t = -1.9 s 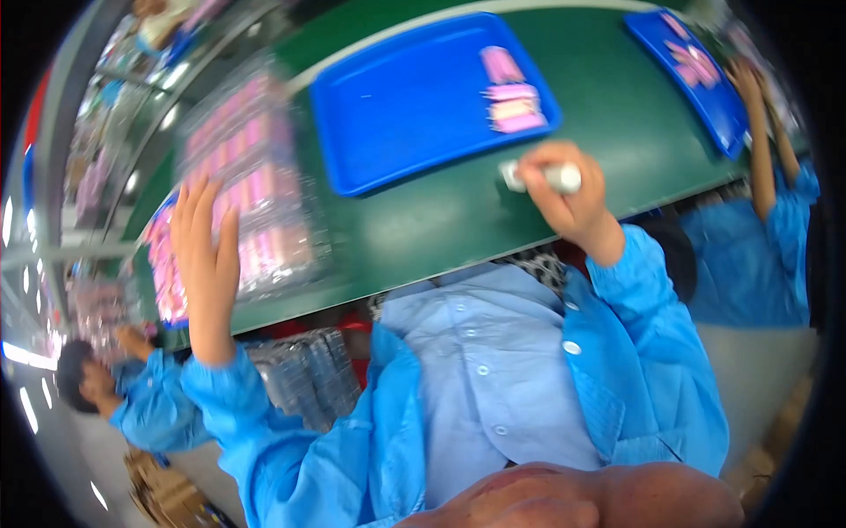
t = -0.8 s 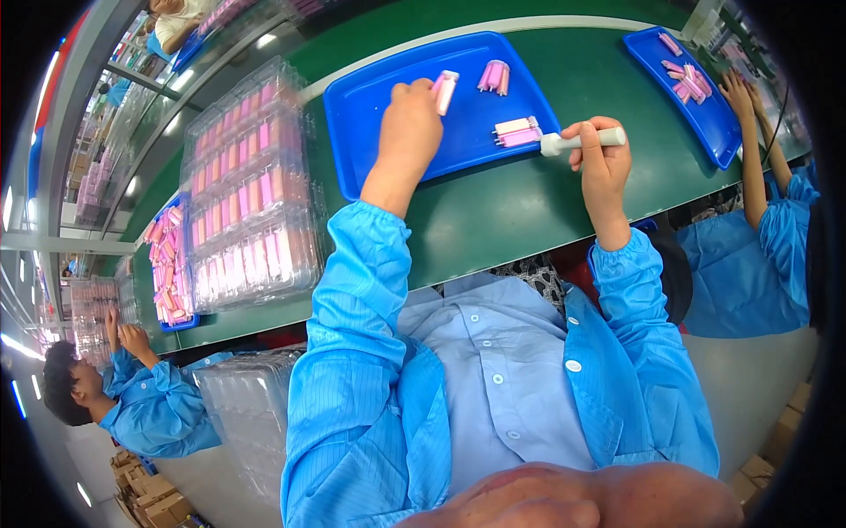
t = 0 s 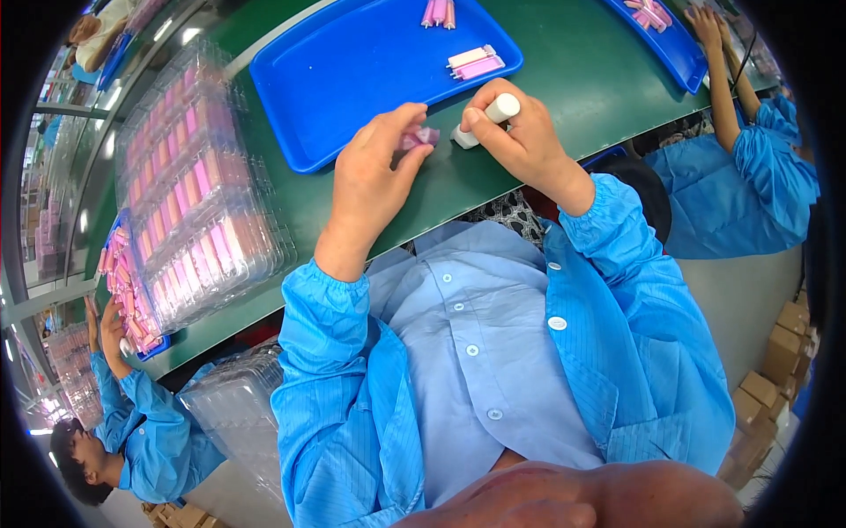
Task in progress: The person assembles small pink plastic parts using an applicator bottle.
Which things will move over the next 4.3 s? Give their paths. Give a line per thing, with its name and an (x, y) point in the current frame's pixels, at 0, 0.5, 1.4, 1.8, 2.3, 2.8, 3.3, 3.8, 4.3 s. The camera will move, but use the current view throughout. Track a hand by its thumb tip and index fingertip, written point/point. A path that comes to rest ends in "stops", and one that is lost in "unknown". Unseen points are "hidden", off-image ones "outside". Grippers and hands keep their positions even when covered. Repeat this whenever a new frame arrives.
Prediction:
white applicator tool: (485, 119) (511, 127) (494, 140) (488, 134) (493, 163) (490, 121) (501, 121) (500, 125) (534, 114)
pink three-tube plastic part: (418, 137) (431, 143) (434, 147) (431, 148) (435, 146) (428, 143) (238, 205) hidden hidden
left hand: (429, 148)/(421, 110) (453, 154)/(436, 132) (442, 165)/(426, 150) (445, 168)/(426, 150) (446, 171)/(429, 160) (439, 162)/(423, 129) (258, 205)/(215, 166) (248, 210)/(197, 210) (471, 74)/(451, 63)
right hand: (465, 115)/(478, 116) (488, 120)/(494, 120) (465, 137)/(477, 133) (458, 131)/(472, 126) (457, 159)/(476, 154) (466, 108)/(479, 112) (502, 93)/(500, 105) (493, 104)/(496, 114) (533, 87)/(528, 98)

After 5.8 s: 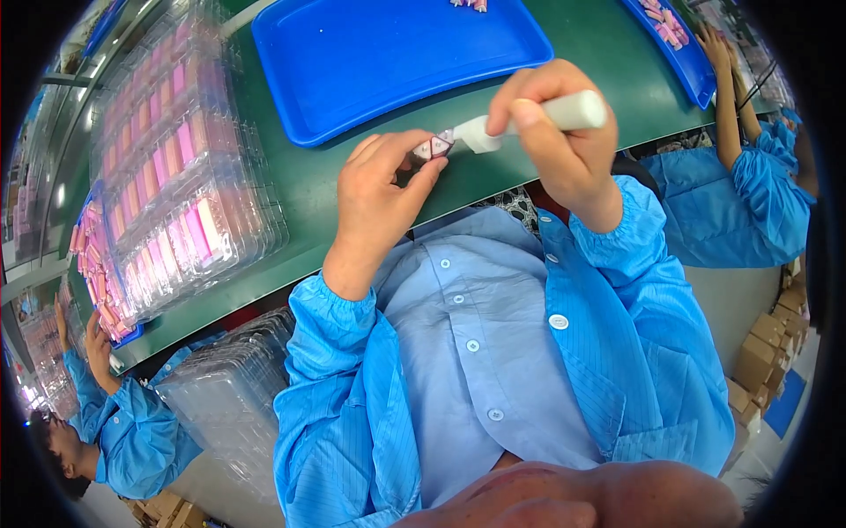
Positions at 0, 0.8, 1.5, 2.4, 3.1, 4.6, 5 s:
white applicator tool: (529, 121) (521, 145) (503, 163) (504, 93) (498, 102) (550, 135) (504, 144)
pink three-tube plastic part: (435, 145) (440, 143) (444, 139) (357, 147) hidden hidden hidden
pink three-tube plastic part: (469, 4) (469, 4) (469, 4) (469, 4) (469, 4) (412, 153) (420, 157)
left hand: (441, 161)/(425, 136) (449, 165)/(433, 149) (449, 167)/(435, 148) (378, 168)/(349, 114) (211, 182)/(156, 173) (425, 165)/(412, 142) (429, 169)/(420, 144)
right hand: (501, 110)/(510, 114) (502, 134)/(512, 137) (464, 156)/(486, 155) (509, 59)/(501, 75) (490, 78)/(490, 88) (527, 104)/(532, 114) (476, 130)/(490, 134)

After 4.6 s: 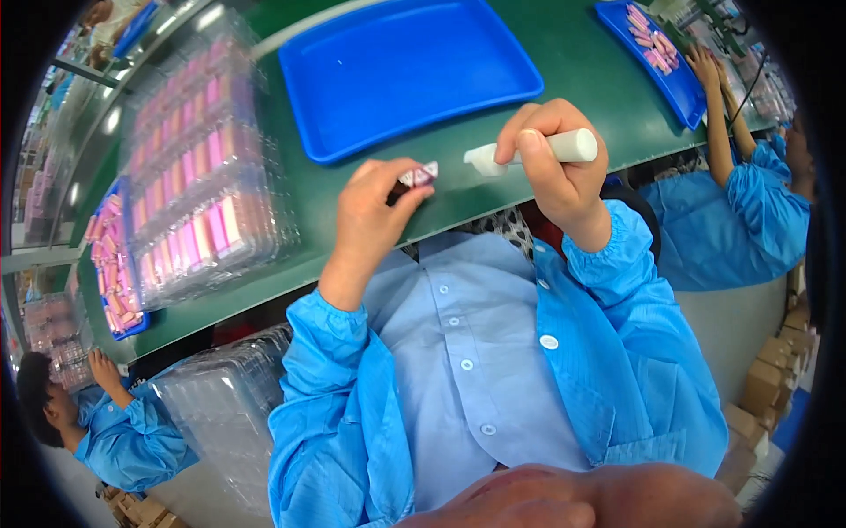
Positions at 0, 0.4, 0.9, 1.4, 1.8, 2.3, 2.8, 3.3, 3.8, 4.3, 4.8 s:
white applicator tool: (531, 152) (493, 162) (481, 160) (478, 173) (497, 183) (483, 185) (525, 137) (475, 119) (480, 133) (481, 133) (468, 139)
pink three-tube plastic part: (418, 176) (425, 179) (423, 175) (425, 170) (426, 169) (427, 168) (423, 165) (380, 181) (158, 254) hidden hidden
left hand: (429, 187)/(418, 166) (433, 192)/(425, 168) (431, 191)/(422, 168) (432, 186)/(418, 170) (434, 192)/(419, 178) (435, 193)/(423, 178) (424, 182)/(411, 172) (348, 166)/(376, 148) (164, 239)/(149, 228) (186, 233)/(141, 230) (362, 147)/(366, 127)
right hand: (511, 126)/(516, 135) (468, 150)/(481, 154) (452, 158)/(465, 159) (447, 163)/(462, 165) (473, 168)/(486, 169) (445, 176)/(470, 180) (516, 112)/(517, 122) (460, 95)/(465, 116) (469, 112)/(470, 127) (471, 113)/(474, 125) (444, 134)/(459, 138)

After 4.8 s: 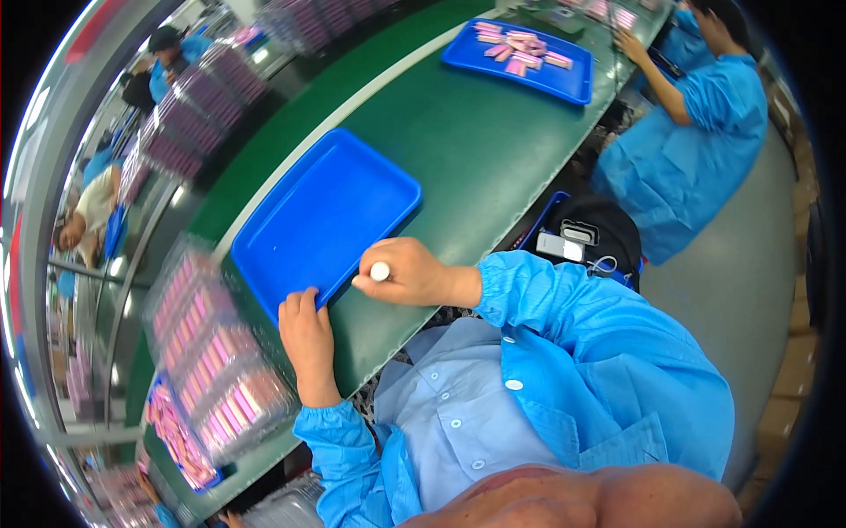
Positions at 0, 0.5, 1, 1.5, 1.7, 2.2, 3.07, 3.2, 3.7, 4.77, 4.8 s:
white applicator tool: (379, 273) (463, 107) (532, 87) (467, 209) (436, 244) (397, 225) (423, 251) (422, 257) (402, 286) (401, 303) (400, 302)
blue plastic tray: (325, 222) (325, 221) (324, 199) (447, 61) (470, 65) (454, 149) stops
blue plastic tray: (520, 59) (520, 59) (515, 61) (437, 157) (387, 197) (341, 212) (327, 271) stops
pink three-tube plastic part: hidden hidden hidden hidden hidden (313, 235) (372, 313) (374, 306) (379, 306) stops
pink three-tube plastic part: (517, 66) (517, 66) (517, 66) (443, 185) (413, 202) (350, 238) stops
pink three-tube plastic part: hidden hidden hidden hidden (313, 232) (284, 227) (284, 235) stops
left hand: (320, 307)/(314, 292) (321, 307)/(316, 294) (318, 290)/(314, 279) (423, 105)/(421, 98) (453, 107)/(450, 98) (303, 243)/(294, 244) (375, 311)/(370, 292) (388, 312)/(372, 294) (393, 311)/(378, 297) (397, 313)/(380, 305) (397, 313)/(380, 305)
right hand: (359, 280)/(373, 276) (446, 114)/(434, 101) (517, 93)/(512, 85) (461, 236)/(444, 224) (433, 275)/(418, 267) (400, 248)/(376, 247) (403, 249)/(417, 252) (398, 255)/(413, 258) (381, 289)/(394, 286) (375, 311)/(395, 304) (374, 312)/(394, 303)

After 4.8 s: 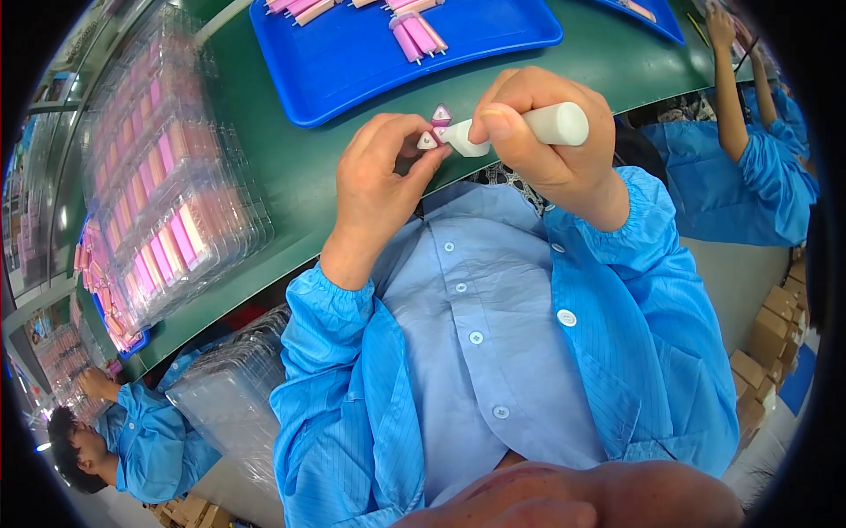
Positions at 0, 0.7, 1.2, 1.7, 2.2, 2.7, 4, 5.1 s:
white applicator tool: (514, 129) (534, 153) (498, 136) (557, 94) (521, 120) (528, 121) (532, 94) (476, 66)
pink three-tube plastic part: (435, 129) (436, 130) (435, 132) (414, 135) hidden hidden hidden hidden
pink three-tube plastic part: (416, 36) (416, 36) (416, 36) (416, 36) (416, 36) (416, 36) (393, 82) (411, 117)
left hand: (444, 149)/(430, 129) (447, 157)/(430, 135) (444, 157)/(430, 141) (410, 131)/(410, 101) (120, 208)/(93, 192) (191, 141)/(164, 127) (388, 100)/(394, 67) (417, 136)/(407, 109)
right hand: (470, 125)/(495, 128) (510, 144)/(514, 144) (458, 127)/(481, 134) (557, 62)/(537, 86) (521, 92)/(511, 109) (522, 102)/(518, 115) (516, 79)/(522, 87) (432, 56)/(455, 68)

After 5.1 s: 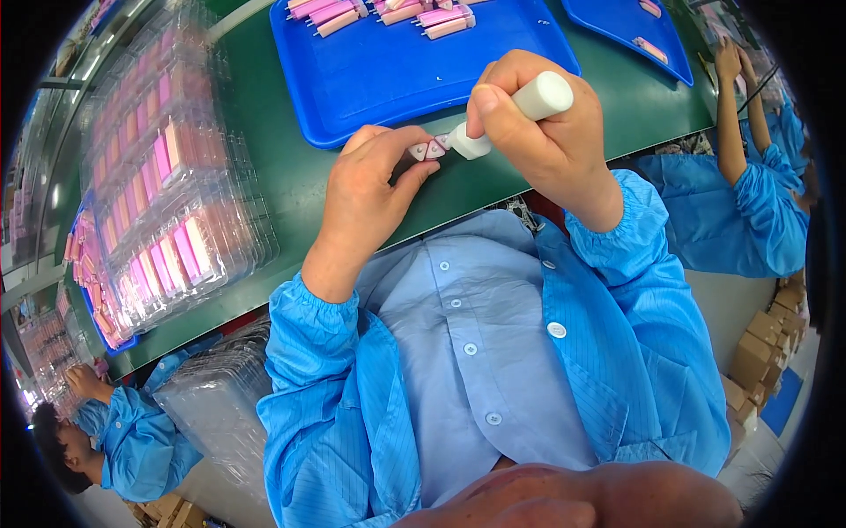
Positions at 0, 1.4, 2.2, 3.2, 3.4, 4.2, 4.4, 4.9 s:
white applicator tool: (509, 115) (536, 148) (501, 165) (490, 119) (488, 121) (474, 134) (476, 131) (480, 117)
pink three-tube plastic part: (430, 148) (439, 146) (440, 144) (123, 190) (127, 180) hidden hidden hidden
pink three-tube plastic part: (337, 17) (337, 17) (337, 17) (337, 17) (337, 17) (326, 19) (335, 29) (350, 74)
left hand: (431, 165)/(425, 138) (446, 170)/(430, 153) (448, 169)/(433, 152) (139, 172)/(118, 181) (137, 157)/(118, 175) (319, 40)/(317, 12) (327, 51)/(321, 19) (318, 107)/(334, 68)
right hand: (468, 99)/(486, 112) (513, 126)/(516, 140) (464, 154)/(485, 160) (483, 97)/(478, 113) (480, 103)/(477, 117) (443, 134)/(462, 139) (450, 132)/(469, 132) (452, 118)/(467, 125)

